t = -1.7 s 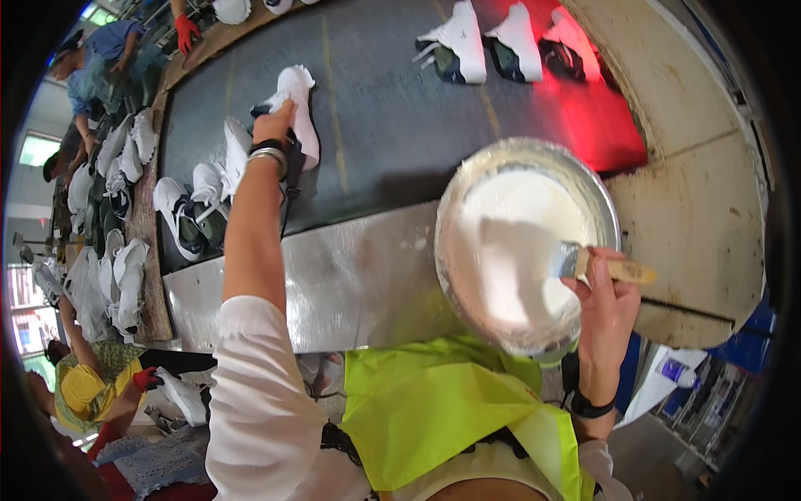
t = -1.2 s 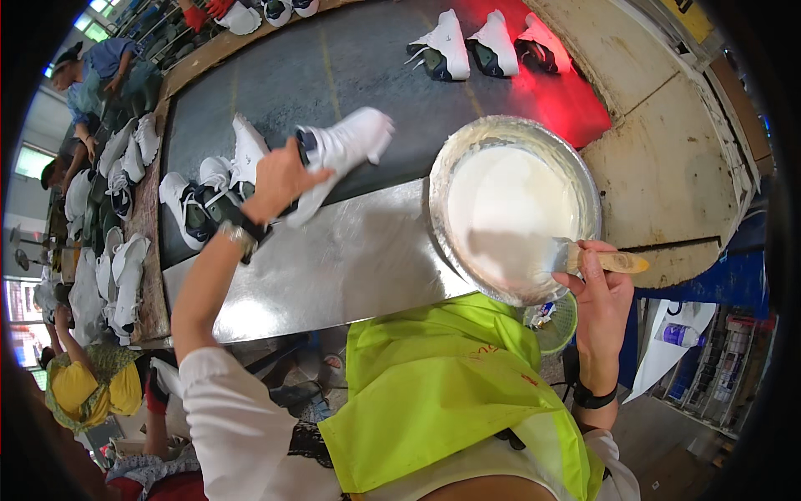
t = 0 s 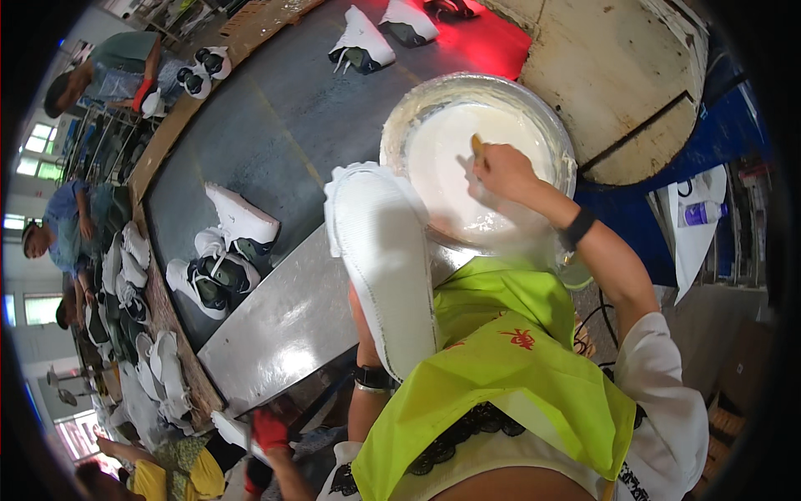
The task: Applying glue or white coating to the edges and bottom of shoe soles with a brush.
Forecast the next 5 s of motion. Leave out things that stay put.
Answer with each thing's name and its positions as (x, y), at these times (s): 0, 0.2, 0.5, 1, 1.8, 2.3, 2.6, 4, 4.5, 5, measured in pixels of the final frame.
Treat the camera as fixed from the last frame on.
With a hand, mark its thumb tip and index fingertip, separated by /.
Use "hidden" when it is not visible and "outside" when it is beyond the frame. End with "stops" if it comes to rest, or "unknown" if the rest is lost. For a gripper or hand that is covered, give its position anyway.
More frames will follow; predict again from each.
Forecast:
wooden-handled glue brush: (477, 153) (468, 134) (448, 171) (486, 188) (458, 147) (476, 172) (475, 143) (491, 182) (495, 161) (529, 134)
white sneaker on a last: (382, 263) (406, 257) (422, 261) (405, 257) (421, 265) (426, 268) (421, 265) (358, 250) (347, 191) (357, 99)
left hand: (349, 280)/(371, 257) (366, 267)/(408, 250) (374, 265)/(420, 249) (360, 263)/(395, 244) (372, 269)/(398, 263) (379, 270)/(401, 271) (376, 269)/(403, 252) (194, 400)/(217, 392) (303, 208)/(337, 183) (324, 68)/(325, 70)
right hand: (477, 167)/(484, 162) (458, 136)/(453, 136) (432, 182)/(429, 184) (476, 181)/(471, 190) (449, 154)/(450, 151) (466, 188)/(468, 184) (463, 153)/(460, 152) (484, 175)/(470, 180) (491, 155)/(477, 158) (509, 133)/(500, 134)

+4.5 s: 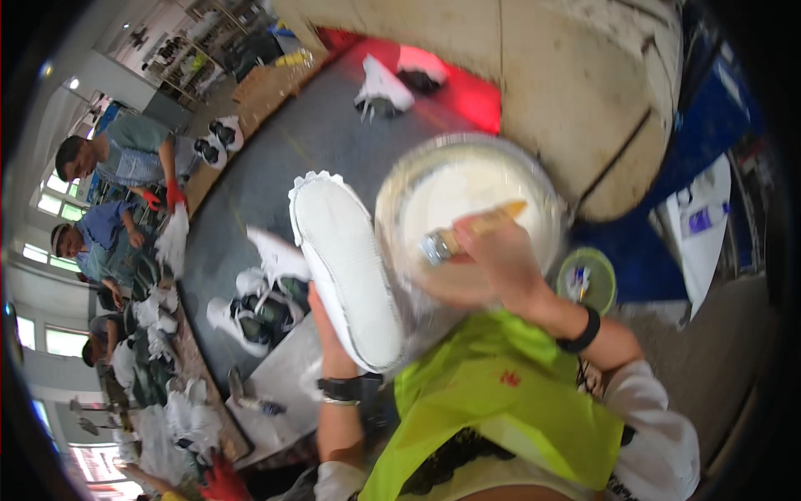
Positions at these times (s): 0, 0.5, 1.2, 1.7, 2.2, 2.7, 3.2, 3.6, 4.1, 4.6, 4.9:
wooden-handled glue brush: (469, 233) (509, 195) (497, 213) (487, 198) (488, 193) (479, 192) (461, 202) (473, 199) (415, 238) (455, 239) (443, 281)
white sneaker on a last: (347, 269) (356, 188) (367, 113) stops
white sneaker on a last: (280, 261) (280, 261) (280, 261) (295, 235) (300, 229) (291, 228) (358, 340) (398, 326) (413, 333) (397, 326) (395, 319)
left hand: (314, 282)/(344, 257) (331, 138)/(333, 139) (282, 225)/(267, 241) (328, 239)/(300, 252) (291, 237)/(289, 264) (289, 241)/(307, 230) (353, 414)/(378, 406) (384, 332)/(414, 316) (401, 325)/(426, 317) (400, 319)/(411, 311) (374, 318)/(395, 313)
right hand: (463, 230)/(455, 231) (488, 198)/(482, 200) (491, 210)/(486, 208) (485, 191)/(479, 192) (486, 187)/(481, 189) (473, 184)/(470, 187) (462, 211)/(467, 206) (466, 207)/(466, 202) (405, 247)/(403, 246) (443, 244)/(441, 241) (428, 282)/(428, 275)

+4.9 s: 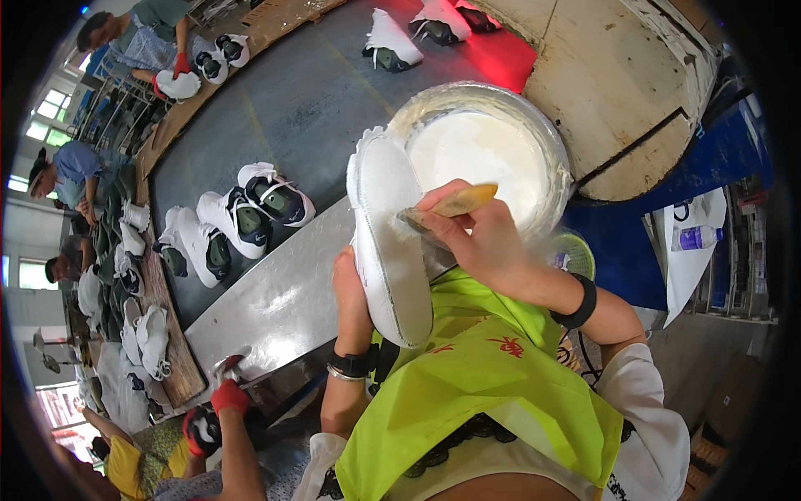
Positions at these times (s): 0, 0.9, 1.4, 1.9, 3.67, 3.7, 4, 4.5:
wooden-handled glue brush: (447, 207) (436, 143) (435, 110) (432, 159) (474, 132) (480, 135) (518, 141) (522, 142)
white sneaker on a last: (389, 238) (398, 264) (382, 256) (338, 267) (314, 82) (316, 78) (364, 51) (383, 36)
white sneaker on a last: (275, 194) (275, 194) (275, 194) (275, 194) (275, 194) (275, 194) (275, 194) (303, 160)
left hand: (354, 248)/(376, 246) (355, 256)/(362, 259) (359, 253)/(391, 247) (323, 259)/(343, 244) (295, 118)/(319, 113) (296, 104)/(320, 102) (347, 60)/(338, 78) (307, 146)/(282, 157)
right hand: (431, 203)/(430, 198) (424, 172)/(428, 166) (424, 121)/(420, 129) (427, 157)/(413, 151) (441, 143)/(439, 141) (459, 143)/(456, 142) (512, 140)/(513, 135) (521, 139)/(516, 135)

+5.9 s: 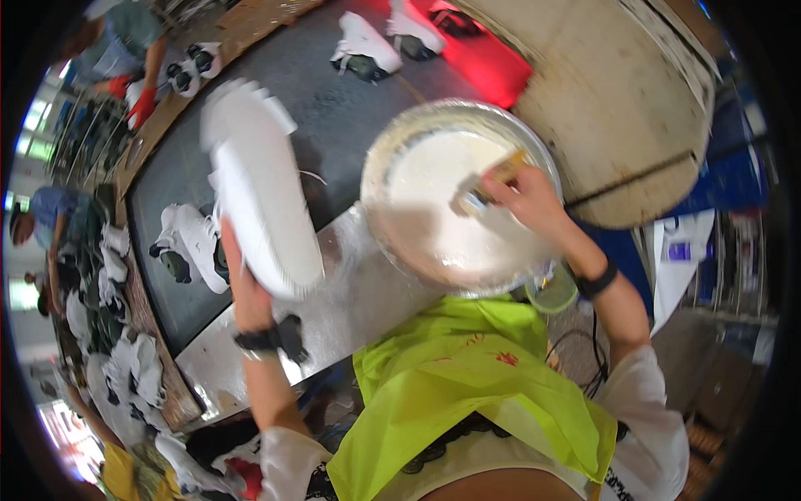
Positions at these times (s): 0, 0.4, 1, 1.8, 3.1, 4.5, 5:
wooden-handled glue brush: (491, 183) (459, 187) (404, 197) (448, 210) (435, 194) (519, 162) (519, 185)
white sneaker on a last: (260, 188) (352, 308) (388, 296) (366, 302) (384, 326) (348, 54) (346, 52)
white sneaker on a last: (209, 236) (209, 236) (209, 236) (209, 236) (209, 236) (209, 236) (285, 167)
left hand: (232, 217)/(258, 195) (275, 336)/(305, 311) (341, 295)/(382, 280) (316, 296)/(353, 270) (331, 306)/(365, 287) (321, 66)/(314, 85) (291, 165)/(303, 184)
right hand: (484, 184)/(484, 179) (459, 204)/(464, 195) (395, 204)/(389, 199) (434, 212)/(433, 201) (422, 226)/(422, 211) (510, 159)/(508, 158) (520, 180)/(513, 174)

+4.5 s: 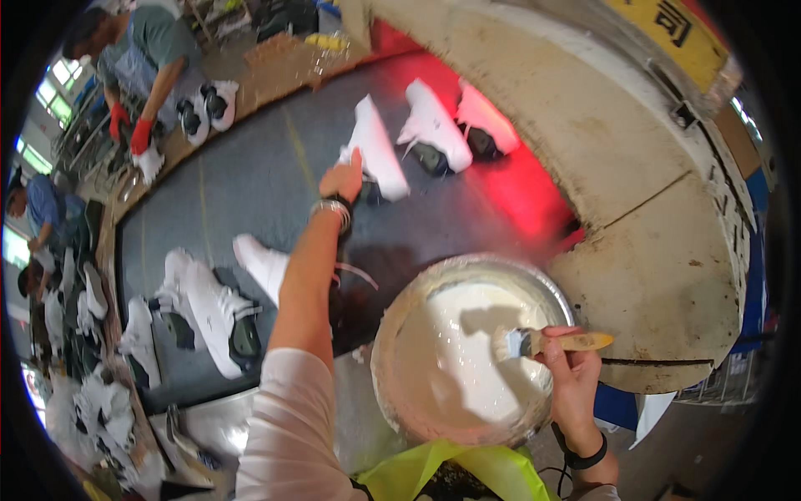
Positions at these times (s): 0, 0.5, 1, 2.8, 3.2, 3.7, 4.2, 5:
wooden-handled glue brush: (551, 342) (548, 374) (549, 373) (465, 325) (437, 359) (469, 362) (443, 455) (432, 413)
white sneaker on a last: (373, 150) (484, 381) stops
white sneaker on a last: (265, 266) (289, 268) (307, 223) (328, 428) (382, 431) (371, 442) (373, 444) (377, 469)
left hand: (339, 153)/(327, 169) (295, 277)/(305, 290) (328, 252)/(289, 225) (318, 449)/(346, 438) (342, 428)/(383, 428) (325, 434)/(367, 415) (317, 428)/(357, 407) (311, 440)/(342, 415)
right hand: (544, 340)/(540, 334) (551, 372)/(544, 360) (548, 372)/(542, 359) (461, 347)/(467, 342) (423, 371)/(418, 353) (458, 367)/(447, 363) (429, 459)/(420, 451) (415, 436)/(422, 409)

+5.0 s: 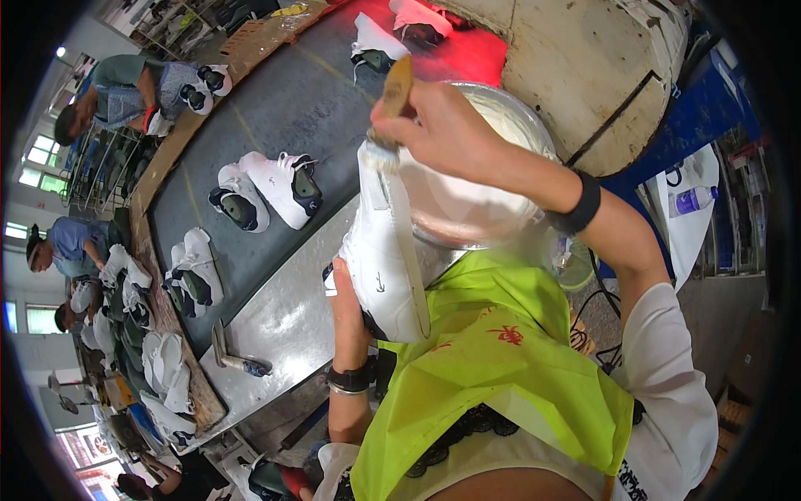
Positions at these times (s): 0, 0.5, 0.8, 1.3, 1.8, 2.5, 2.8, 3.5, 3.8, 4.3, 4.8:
wooden-handled glue brush: (390, 110) (396, 128) (388, 140) (440, 170) (410, 226) (467, 127) (494, 119) (500, 119) (513, 121) (487, 123) (492, 140)
white sneaker on a last: (386, 244) (386, 247) (381, 248) (356, 250) (346, 262) (299, 146) (324, 76) (355, 54) stops
white sneaker on a last: (283, 188) (283, 188) (283, 188) (283, 188) (283, 188) (283, 188) (283, 188) (295, 111) (287, 135) (271, 162) (294, 246)
left hand: (333, 260)/(362, 245) (332, 256)/(359, 244) (332, 259)/(357, 247) (325, 275)/(352, 256) (339, 286)/(363, 273) (302, 186)/(320, 171) (299, 88)/(320, 82) (346, 156)/(297, 142) (315, 194)/(271, 180) (278, 199)/(268, 196) (328, 284)/(323, 266)
right hand: (381, 125)/(389, 121) (394, 157)/(392, 152) (387, 170)/(384, 159) (428, 170)/(426, 173) (403, 234)/(395, 225) (451, 145)/(451, 130) (489, 117)/(486, 116) (500, 111)/(492, 112) (509, 115)/(502, 116) (485, 116)/(479, 118) (481, 133)/(477, 136)

